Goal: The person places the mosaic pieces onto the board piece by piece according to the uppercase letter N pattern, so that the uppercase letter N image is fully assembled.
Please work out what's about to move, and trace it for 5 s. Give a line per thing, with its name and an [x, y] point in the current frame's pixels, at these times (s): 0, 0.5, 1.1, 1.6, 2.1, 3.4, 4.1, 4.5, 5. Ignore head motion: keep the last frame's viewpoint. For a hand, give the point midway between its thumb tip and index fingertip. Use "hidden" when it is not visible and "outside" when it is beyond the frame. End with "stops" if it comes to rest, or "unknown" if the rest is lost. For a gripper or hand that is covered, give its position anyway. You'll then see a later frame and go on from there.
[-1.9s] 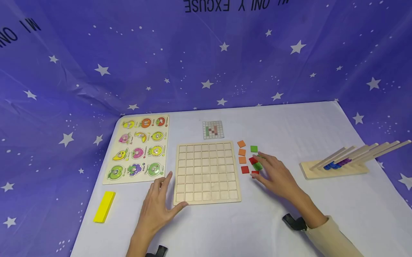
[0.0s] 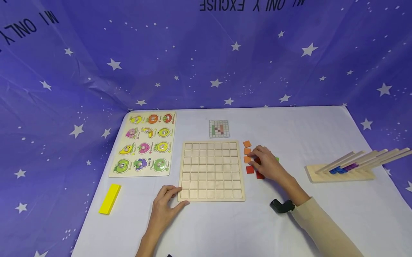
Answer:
orange square tile: [248, 160] [248, 159] [233, 155] [219, 158] stops
right hand: [248, 161] [248, 162] [235, 157] [220, 160] [218, 161] [218, 162] [243, 153] stops

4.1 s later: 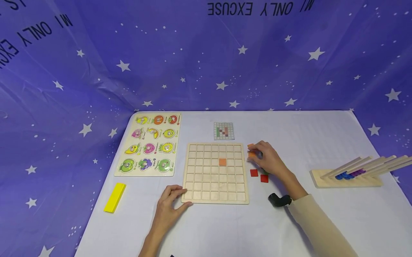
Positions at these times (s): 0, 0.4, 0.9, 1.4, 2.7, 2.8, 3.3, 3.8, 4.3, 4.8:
orange square tile: [252, 155] [252, 155] [251, 154] [251, 154] [223, 167] stops
right hand: [248, 155] [251, 156] [250, 155] [250, 155] [221, 169] stops

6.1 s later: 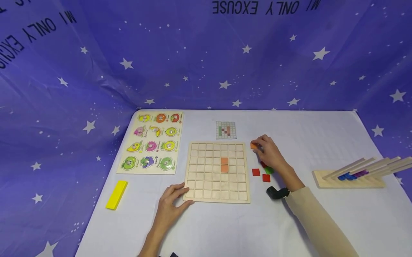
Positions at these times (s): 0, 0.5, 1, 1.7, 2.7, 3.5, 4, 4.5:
orange square tile: [254, 146] [253, 147] [253, 148] [244, 152] [225, 174] stops
right hand: [252, 147] [252, 148] [251, 149] [243, 153] [224, 176] stops

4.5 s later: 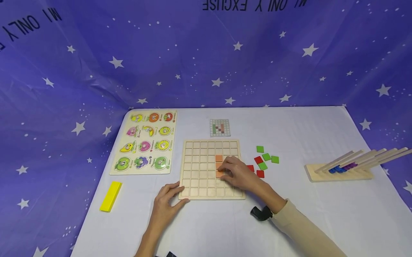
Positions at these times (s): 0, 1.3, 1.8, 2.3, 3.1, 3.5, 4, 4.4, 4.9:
red square tile: [250, 168] [250, 169] [250, 168] [242, 173] [219, 183] stops
right hand: [219, 176] [251, 171] [251, 171] [241, 175] [219, 185] [219, 185] [219, 185] [219, 186] [229, 180]

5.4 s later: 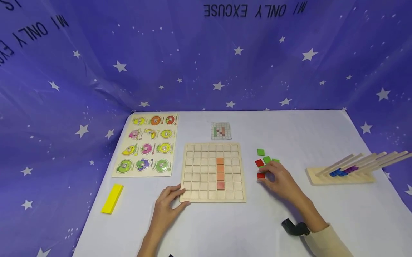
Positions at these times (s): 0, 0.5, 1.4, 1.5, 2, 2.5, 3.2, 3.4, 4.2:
red square tile: [261, 176] [261, 176] [260, 177] [260, 177] [244, 173] [224, 175] [212, 176] stops
right hand: [259, 178] [262, 179] [260, 181] [260, 180] [243, 176] [223, 177] [210, 179] stops

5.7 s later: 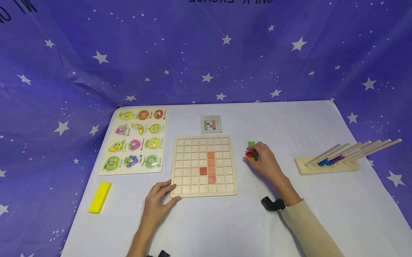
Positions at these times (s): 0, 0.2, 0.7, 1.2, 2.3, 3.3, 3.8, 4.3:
red square tile: [249, 155] [249, 154] [246, 156] [244, 157] [221, 156] [196, 162] stops
right hand: [245, 156] [249, 157] [246, 158] [244, 159] [219, 159] [195, 164] stops

